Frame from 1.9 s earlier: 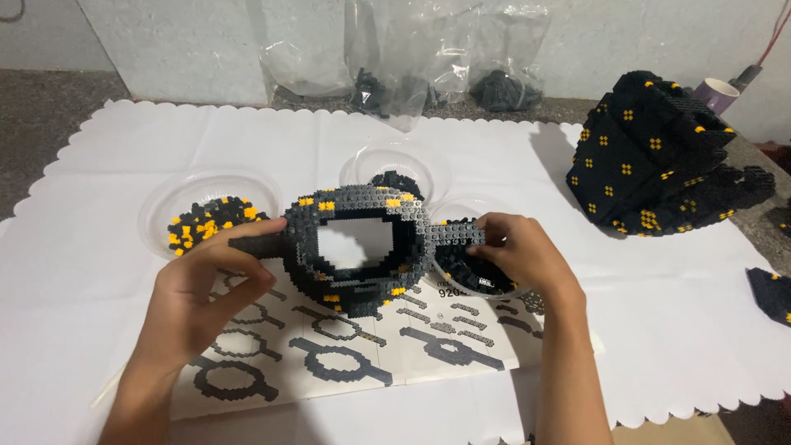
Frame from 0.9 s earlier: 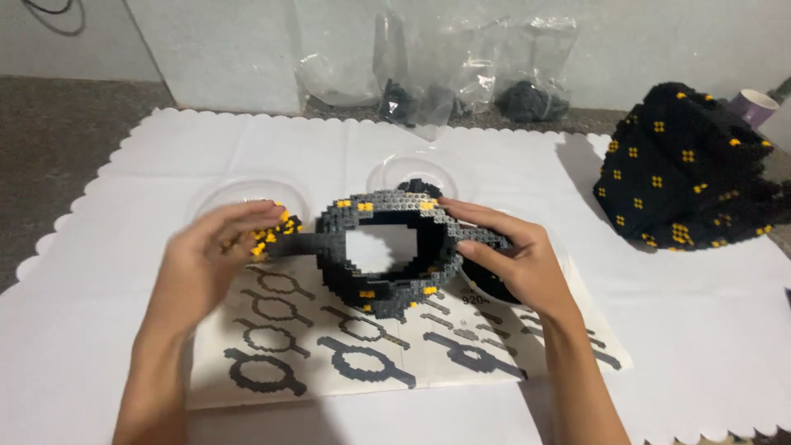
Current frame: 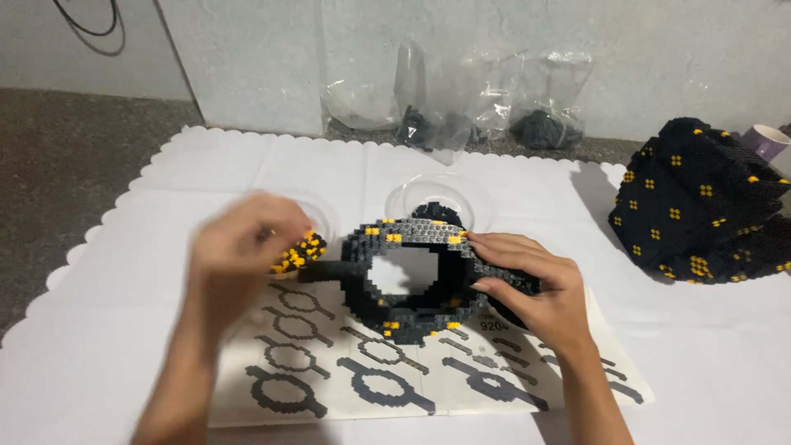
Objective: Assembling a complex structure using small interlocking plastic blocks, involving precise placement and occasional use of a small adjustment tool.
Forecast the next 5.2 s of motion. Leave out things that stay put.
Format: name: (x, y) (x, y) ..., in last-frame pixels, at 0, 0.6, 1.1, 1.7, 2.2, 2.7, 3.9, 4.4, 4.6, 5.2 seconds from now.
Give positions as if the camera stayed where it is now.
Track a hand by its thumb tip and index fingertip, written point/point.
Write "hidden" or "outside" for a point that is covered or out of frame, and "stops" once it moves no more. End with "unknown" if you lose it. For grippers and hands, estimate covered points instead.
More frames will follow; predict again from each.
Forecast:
black and yellow ring-shaped block assembly: (410, 278) (405, 280) (399, 264) stops
left hand: (307, 226)/(313, 227) (361, 311)/(365, 301) (352, 314)/(365, 310) (340, 298)/(363, 299) (348, 300)/(370, 300) (361, 305)/(369, 303) (355, 305)/(369, 297) (357, 303)/(372, 293) (362, 301)/(373, 289) (367, 299)/(366, 279)
right hand: (470, 286)/(475, 249) (452, 305)/(458, 250) (380, 329)/(381, 251) (386, 331)/(393, 254) (384, 332)/(390, 256) stops

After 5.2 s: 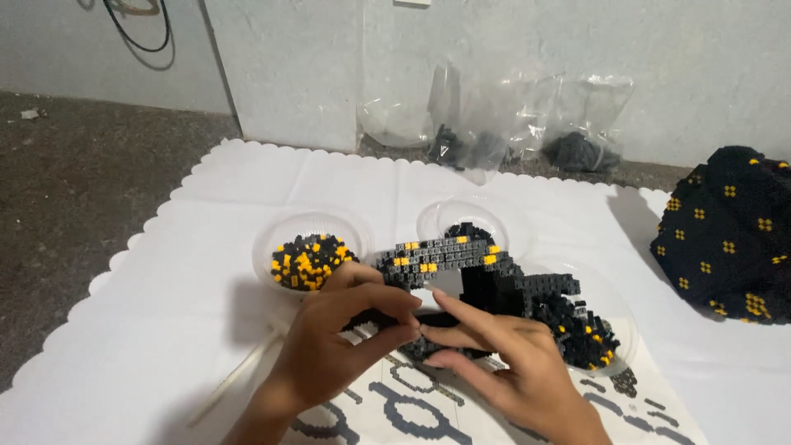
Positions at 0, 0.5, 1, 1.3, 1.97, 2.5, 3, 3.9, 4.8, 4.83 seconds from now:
small white plastic mallet: (240, 368) (240, 368) (240, 368) (240, 368) (240, 368) (240, 368) (293, 360) (379, 347) stops
left hand: (415, 328)/(416, 307) (413, 329)/(412, 317) (413, 328)/(412, 317) (412, 327)/(413, 315) (414, 328)/(416, 324) (415, 326)/(415, 328) (289, 319)/(287, 307) (348, 382)/(372, 337) (330, 387)/(368, 333) (335, 381)/(370, 332)
right hand: (433, 363)/(440, 288) (431, 364)/(439, 290) (432, 363)/(439, 290) (433, 363)/(438, 290) (431, 362)/(436, 292) (430, 358)/(433, 291) (436, 348)/(436, 283) (436, 351)/(443, 266) stops

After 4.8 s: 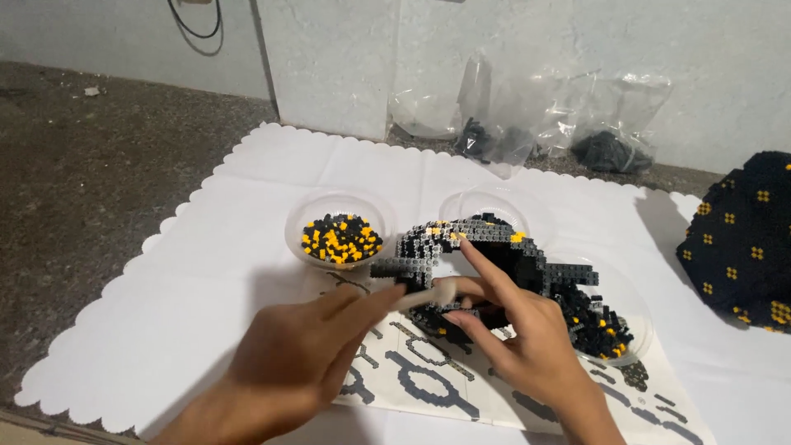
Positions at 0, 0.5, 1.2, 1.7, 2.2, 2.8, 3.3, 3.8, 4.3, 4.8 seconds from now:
small white plastic mallet: (398, 304) (405, 297) (407, 297) (407, 294) (406, 287) (407, 288) (332, 270) (291, 297) (244, 327) (244, 327)
left hand: (360, 332)/(394, 292) (365, 310)/(404, 283) (356, 316)/(396, 286) (360, 321)/(402, 287) (362, 300)/(400, 283) (354, 300)/(399, 276) (288, 306)/(352, 267) (332, 267)/(337, 264) (406, 296)/(424, 253) (403, 293)/(423, 256)
right hand: (454, 317)/(466, 241) (452, 317)/(465, 241) (452, 318)/(464, 242) (452, 318)/(465, 243) (450, 319)/(461, 245) (454, 315)/(463, 244) (455, 316)/(464, 248) stops

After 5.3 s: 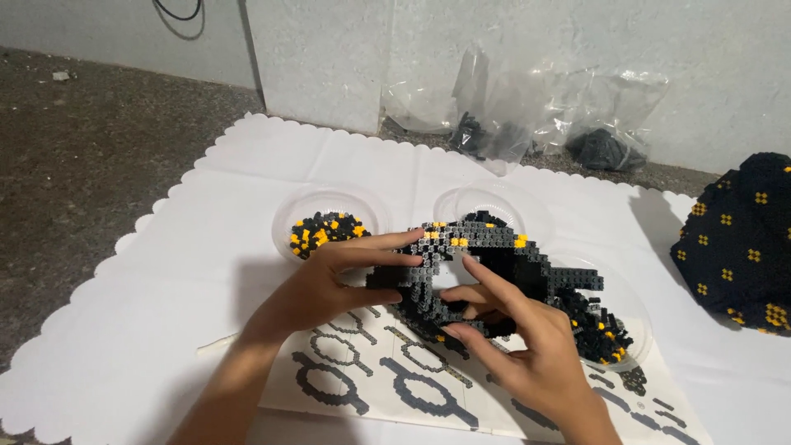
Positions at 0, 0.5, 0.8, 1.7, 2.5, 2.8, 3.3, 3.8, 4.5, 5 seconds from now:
clear bowl of black blocks: (478, 213) (478, 213) (478, 213) (478, 213) (478, 213) (489, 216) (420, 204) (393, 211) stops
clear bowl of yellow and black blocks: (326, 227) (326, 227) (326, 227) (326, 227) (326, 227) (326, 227) (322, 225) (289, 230) stops
left hand: (399, 300)/(422, 259) (393, 289)/(421, 260) (394, 287)/(422, 259) (320, 239)/(340, 229) (436, 199)/(466, 192) (461, 221)/(489, 216) (388, 217)/(379, 229) (387, 238)/(397, 230) (401, 192)/(406, 180) (435, 309)/(450, 271)
right hand: (453, 330)/(469, 257) (453, 330)/(462, 261) (452, 331)/(462, 262) (451, 329)/(471, 268) (441, 329)/(475, 271) (445, 321)/(469, 273) (446, 321)/(477, 270) (444, 329)/(470, 265) (428, 331)/(455, 279) (428, 332)/(456, 291)

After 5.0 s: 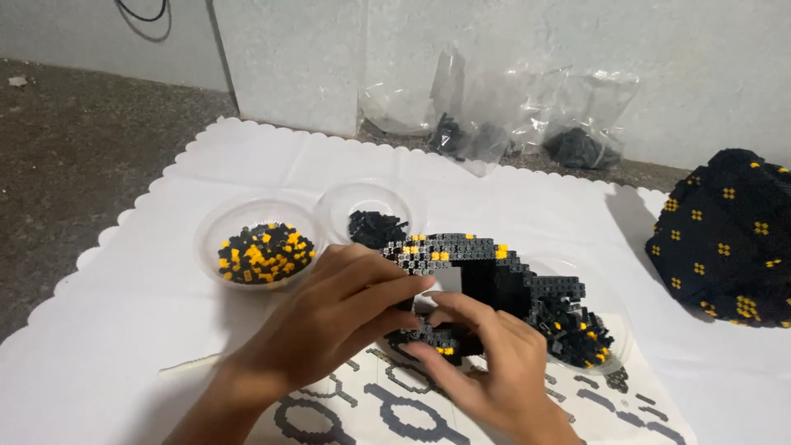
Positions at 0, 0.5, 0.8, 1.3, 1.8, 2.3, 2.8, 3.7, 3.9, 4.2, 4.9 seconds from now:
small black block: hidden hidden hidden hidden (336, 223) (433, 311) (434, 321) hidden hidden hidden hidden
left hand: (416, 321)/(430, 281) (447, 342)/(453, 305) (450, 346)/(453, 318) (452, 344)/(446, 317) (345, 225)/(337, 220) (422, 319)/(433, 290) (425, 316)/(431, 306) (407, 320)/(417, 314) (409, 328)/(410, 325) (405, 329)/(401, 331) (404, 329)/(404, 330)
right hand: (409, 344)/(437, 300) (440, 329)/(431, 333) (445, 334)/(435, 331) (447, 330)/(438, 328) (435, 324)/(440, 328) (447, 317)/(440, 318) (437, 329)/(425, 310) (416, 353)/(437, 288) stops

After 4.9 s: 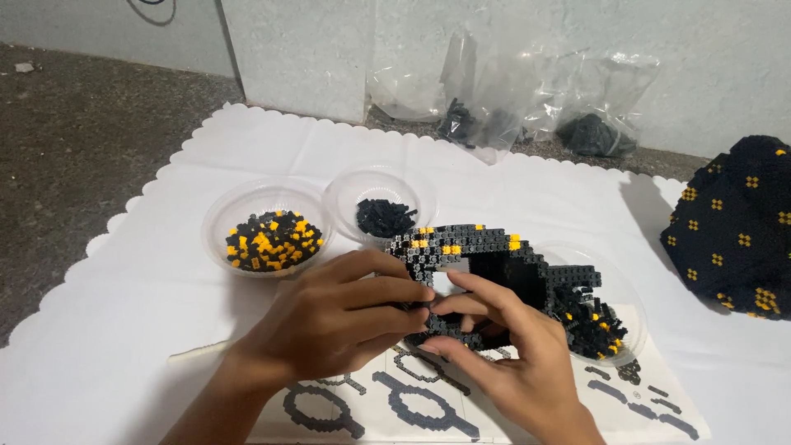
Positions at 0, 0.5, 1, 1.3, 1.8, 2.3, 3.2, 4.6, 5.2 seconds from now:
small white plastic mallet: (204, 350) (204, 350) (204, 350) (204, 350) (204, 350) (204, 350) (405, 354) (379, 330) (361, 313)
left hand: (416, 322)/(416, 323) (417, 327)/(420, 319) (412, 323)/(415, 318) (412, 328)/(414, 323) (417, 324)/(415, 324) (373, 321)/(399, 297) (355, 384)/(378, 338) (343, 342)/(369, 312) (328, 320)/(353, 304)

